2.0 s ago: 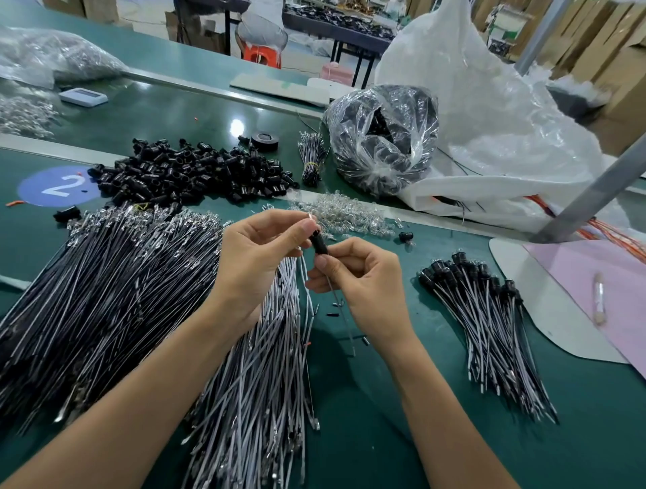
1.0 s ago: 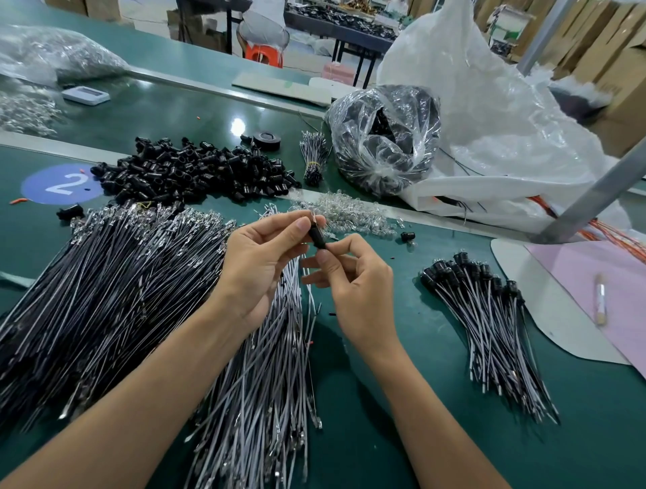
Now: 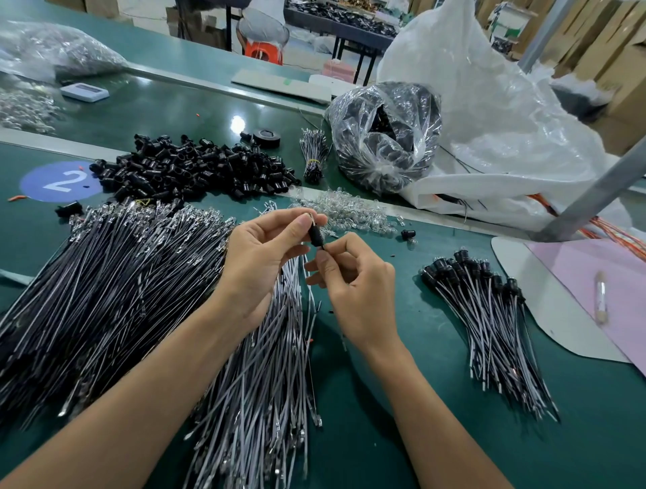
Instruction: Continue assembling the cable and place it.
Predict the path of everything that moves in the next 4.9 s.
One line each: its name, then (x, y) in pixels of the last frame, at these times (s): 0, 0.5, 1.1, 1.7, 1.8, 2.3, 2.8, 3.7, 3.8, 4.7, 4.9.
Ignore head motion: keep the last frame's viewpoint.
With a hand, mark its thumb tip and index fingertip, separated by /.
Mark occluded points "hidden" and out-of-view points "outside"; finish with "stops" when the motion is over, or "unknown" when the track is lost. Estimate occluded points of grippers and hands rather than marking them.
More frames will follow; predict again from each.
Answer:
black socket cable assembly: (317, 239) (320, 247) (332, 232) (333, 235) (331, 236) (329, 246) (324, 243) (323, 244) (323, 245) (325, 228) (317, 223)
left hand: (308, 223)/(316, 217) (314, 233)/(319, 229) (336, 245)/(341, 226) (341, 251)/(344, 231) (342, 249)/(342, 230) (330, 237)/(330, 223) (321, 232)/(326, 223) (319, 233)/(323, 226) (321, 236)/(325, 227) (335, 245)/(338, 222) (328, 237)/(333, 223)
right hand: (320, 252)/(322, 261) (314, 254)/(316, 254) (325, 248)/(331, 260) (326, 250)/(330, 248) (325, 249)/(327, 245) (317, 253)/(323, 245) (315, 252)/(320, 247) (317, 255)/(319, 247) (318, 255)/(319, 247) (315, 255)/(312, 254) (305, 260)/(309, 262)

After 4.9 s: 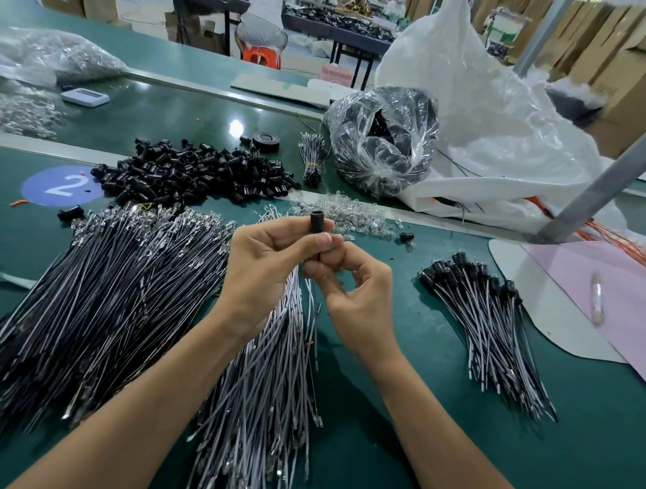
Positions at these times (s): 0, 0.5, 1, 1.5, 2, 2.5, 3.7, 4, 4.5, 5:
black socket cable assembly: (317, 226) (298, 230) (313, 242) (328, 256) (327, 261) (328, 268) hidden hidden hidden hidden
small clear bulb: hidden hidden (350, 229) (335, 247) (338, 258) (338, 266) hidden hidden hidden hidden
black wire with metal terminal: hidden hidden hidden hidden hidden hidden hidden hidden (188, 134) (201, 256)
left hand: (328, 240)/(333, 226) (301, 236)/(304, 235) (312, 248)/(313, 244) (333, 271)/(334, 260) (327, 271)/(330, 257) (329, 277)/(332, 263) (198, 281)/(204, 286) (206, 244)/(203, 246) (195, 133)/(188, 135) (245, 220)/(239, 215)
right hand: (306, 262)/(310, 264) (373, 262)/(352, 226) (352, 230)/(349, 227) (333, 242)/(338, 238) (341, 261)/(336, 253) (335, 270)/(332, 258) (388, 239)/(386, 230) (303, 270)/(283, 273) (294, 317)/(276, 323) (198, 267)/(194, 253)

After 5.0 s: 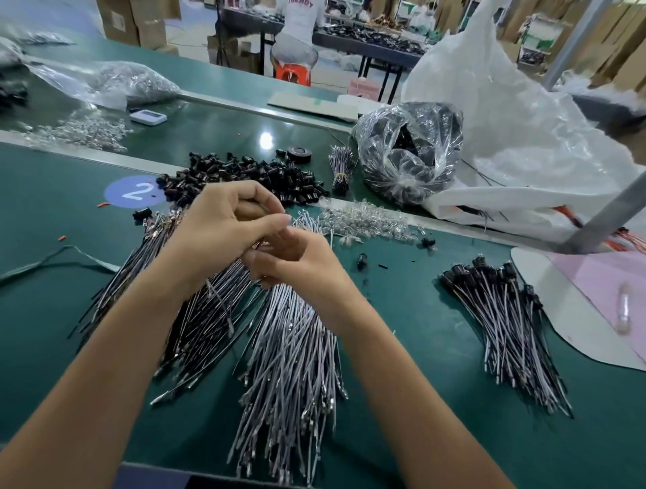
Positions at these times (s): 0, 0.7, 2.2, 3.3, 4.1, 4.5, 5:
black wire with metal terminal: (252, 248) (290, 249) (377, 268) (314, 241) (355, 265) (413, 253) (356, 232)
grey wire with metal terminal: hidden hidden hidden (318, 269) (353, 244) (413, 245) (350, 236)
left hand: (288, 220)/(283, 215) (251, 314)/(251, 298) (285, 281)/(282, 280) (309, 221)/(315, 221) (266, 210)/(287, 207) (292, 173)/(294, 172) (321, 240)/(318, 221)
right hand: (249, 257)/(246, 245) (273, 260)/(271, 255) (374, 234)/(362, 239) (313, 251)/(308, 253) (359, 233)/(348, 235) (431, 216)/(421, 213) (353, 241)/(355, 235)

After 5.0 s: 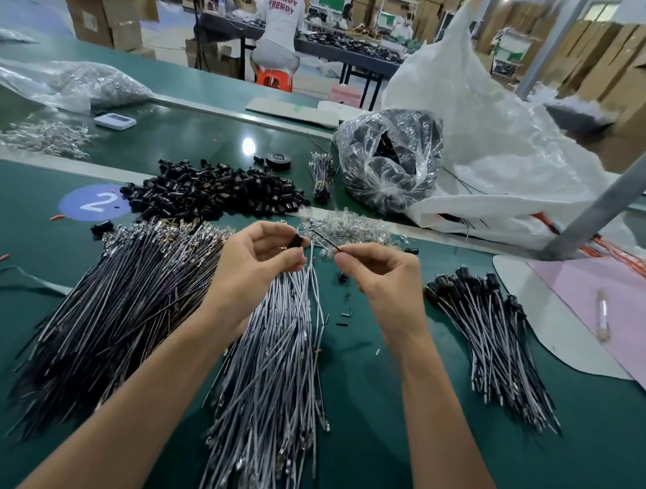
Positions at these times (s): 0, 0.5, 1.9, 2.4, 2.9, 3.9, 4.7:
black plastic socket: hidden hidden hidden hidden (295, 208) (298, 243) (302, 250)
left hand: (299, 257)/(295, 235) (294, 253)/(294, 232) (228, 212)/(232, 206) (228, 205)/(240, 202) (293, 206)/(287, 199) (293, 253)/(295, 232) (301, 258)/(303, 238)

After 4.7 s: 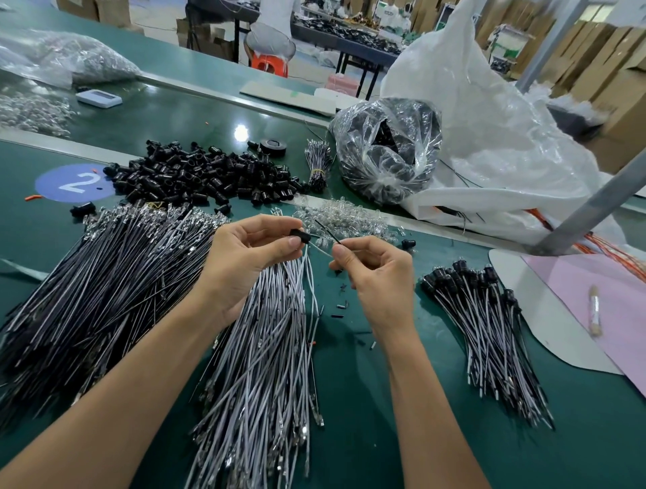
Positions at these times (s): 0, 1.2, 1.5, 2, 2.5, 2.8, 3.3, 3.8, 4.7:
black wire with metal terminal: (335, 240) (322, 246) (332, 240) (326, 247) (333, 244) (331, 245) (331, 245) (328, 251) (359, 268)
grey wire with metal terminal: (326, 253) (325, 252) (326, 247) (322, 242) (327, 240) (326, 239) (326, 241) (326, 247) (321, 240)
black plastic socket: (300, 237) (313, 248) (311, 244) (294, 236) (298, 236) (300, 238) (304, 240) (314, 247) (321, 253)
left hand: (298, 246)/(300, 224) (311, 259)/(311, 240) (305, 252)/(306, 234) (294, 245)/(289, 227) (296, 246)/(293, 226) (299, 247)/(296, 227) (305, 249)/(301, 228) (311, 257)/(310, 234) (312, 254)/(312, 237)

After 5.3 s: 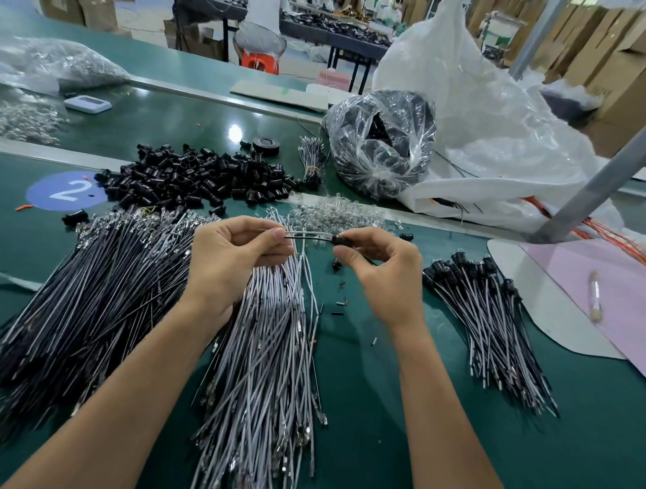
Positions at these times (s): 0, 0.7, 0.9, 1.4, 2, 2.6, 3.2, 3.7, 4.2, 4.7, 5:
black wire with metal terminal: (315, 239) (328, 291) (330, 303) (326, 289) (317, 291) (308, 262) (304, 257) (300, 256) stops
grey wire with metal terminal: (313, 234) (331, 308) (314, 300) (313, 289) (302, 289) (306, 283) (306, 285) stops
black plastic socket: (342, 241) (321, 236) (309, 245) (309, 246) (299, 247) (294, 238) (293, 238) (292, 239) stops
left hand: (284, 234)/(283, 228) (309, 228)/(328, 232) (306, 247)/(312, 236) (309, 240)/(312, 218) (293, 237)/(295, 233) (283, 218)/(297, 213) (282, 218)/(287, 215) (283, 222)/(288, 216) (285, 226)/(292, 220) stops
right hand: (332, 248)/(339, 236) (319, 249)/(313, 225) (300, 261)/(305, 230) (301, 260)/(299, 257) (290, 263)/(296, 265) (293, 261)/(302, 270) (293, 258)/(304, 271) (291, 262)/(302, 272) stops

